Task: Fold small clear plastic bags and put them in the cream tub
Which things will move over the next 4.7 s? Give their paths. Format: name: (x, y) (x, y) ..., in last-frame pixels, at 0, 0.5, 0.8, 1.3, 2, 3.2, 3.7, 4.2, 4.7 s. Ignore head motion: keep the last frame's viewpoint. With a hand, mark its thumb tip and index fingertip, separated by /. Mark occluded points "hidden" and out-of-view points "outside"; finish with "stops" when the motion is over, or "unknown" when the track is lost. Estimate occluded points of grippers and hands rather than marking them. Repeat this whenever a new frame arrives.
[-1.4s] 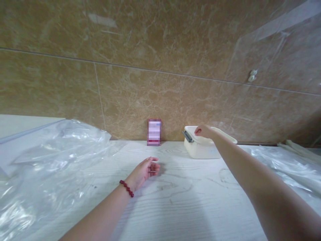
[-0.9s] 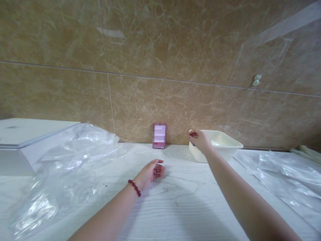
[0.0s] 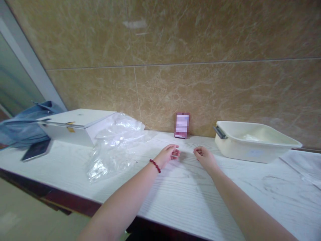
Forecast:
small clear plastic bag: hidden hidden hidden (144, 141) (179, 160) (183, 159) (186, 161) (184, 148) (190, 164)
left hand: (176, 147)/(179, 148) (150, 144)/(149, 139) (148, 142)/(149, 143) (146, 141)/(147, 140) (186, 151)/(182, 145) (179, 145)/(177, 143) (180, 146)/(177, 150) (168, 138)/(168, 143) (192, 165)/(190, 145)
right hand: (195, 152)/(194, 151) (197, 152)/(196, 151) (197, 152)/(196, 151) (197, 152)/(196, 151) (185, 157)/(184, 151) (198, 147)/(195, 148) (200, 145)/(195, 150) (202, 144)/(200, 148) (194, 159)/(195, 163)

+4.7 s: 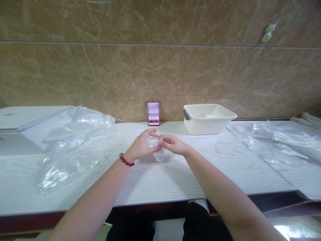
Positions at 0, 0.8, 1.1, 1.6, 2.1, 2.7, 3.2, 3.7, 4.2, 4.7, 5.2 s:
small clear plastic bag: (157, 147) (153, 141) (153, 143) (155, 137) (154, 110) (153, 139) (153, 149) (151, 153) (152, 157) (152, 150) (152, 150)
left hand: (159, 147)/(156, 129) (146, 133)/(147, 125) (146, 131)/(153, 128) (145, 130)/(153, 116) (141, 110)/(137, 96) (142, 152)/(144, 153) (140, 169)/(141, 169) (137, 175)/(140, 175) (144, 163)/(145, 159) (160, 168)/(155, 156) (163, 170)/(156, 156)
right hand: (159, 141)/(161, 145) (167, 128)/(166, 129) (166, 132)/(167, 128) (167, 126)/(167, 124) (167, 106)/(167, 105) (169, 148)/(165, 147) (170, 164)/(166, 164) (172, 168)/(168, 167) (166, 152)/(162, 150) (153, 154)/(152, 145) (167, 136)/(168, 131)

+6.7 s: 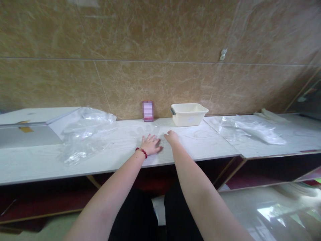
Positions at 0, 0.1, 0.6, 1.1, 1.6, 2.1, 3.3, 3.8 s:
small clear plastic bag: (149, 139) (150, 139) (154, 134) (152, 136) (152, 136) (151, 136) (151, 137) (146, 136)
left hand: (162, 148)/(160, 140) (162, 144)/(161, 139) (158, 138)/(160, 138) (155, 130)/(157, 130) (155, 139)/(155, 139) (153, 139)/(155, 137) (153, 140)/(151, 136) (126, 131)/(125, 129)
right hand: (165, 135)/(167, 134) (166, 134)/(167, 135) (167, 131)/(167, 132) (158, 136)/(158, 136) (165, 136)/(163, 135) (161, 139)/(160, 137) (161, 144)/(159, 137) (162, 142)/(160, 136)

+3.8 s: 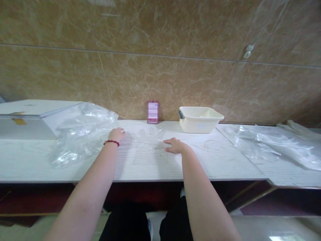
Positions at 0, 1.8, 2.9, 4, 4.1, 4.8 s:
right hand: (165, 150)/(164, 142) (144, 130)/(146, 128) (147, 136)/(147, 131) (151, 138)/(150, 138) stops

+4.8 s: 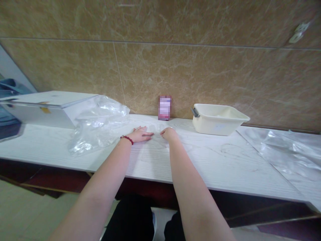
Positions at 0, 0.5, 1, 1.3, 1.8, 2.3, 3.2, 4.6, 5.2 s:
small clear plastic bag: (156, 137) (158, 139) (158, 141) (158, 141) (157, 136) (160, 135) (161, 132) stops
left hand: (151, 138)/(152, 134) (151, 132)/(154, 129) (153, 130)/(156, 129) (153, 130)/(156, 129) (146, 121)/(156, 129) (154, 128)/(154, 130) (154, 130)/(153, 122) (152, 127)/(151, 129) (155, 132)/(155, 131)
right hand: (163, 136)/(161, 135) (167, 136)/(166, 136) (171, 166)/(170, 167) (170, 160)/(170, 161) (170, 134)/(169, 134) (169, 125)/(170, 127) (171, 134)/(172, 129) (173, 134)/(171, 126) (170, 137)/(171, 129)

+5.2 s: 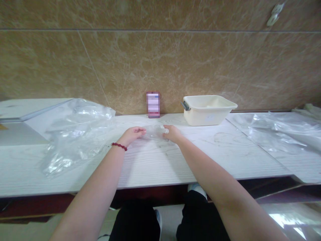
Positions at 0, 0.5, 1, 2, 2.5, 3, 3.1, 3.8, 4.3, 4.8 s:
left hand: (146, 133)/(146, 131) (143, 137)/(142, 133) (144, 135)/(141, 132) (139, 125)/(137, 121) (139, 123)/(137, 121) (154, 136)/(157, 132) (155, 137)/(157, 132) (150, 135)/(145, 130) (159, 134)/(160, 130) (159, 136)/(152, 129)
right hand: (163, 135)/(163, 126) (164, 136)/(166, 127) (163, 136)/(165, 128) (170, 125)/(168, 120) (169, 125)/(167, 120) (168, 126)/(166, 123) (168, 126)/(165, 123) (157, 133)/(160, 126) (160, 132)/(160, 126) (168, 132)/(169, 127)

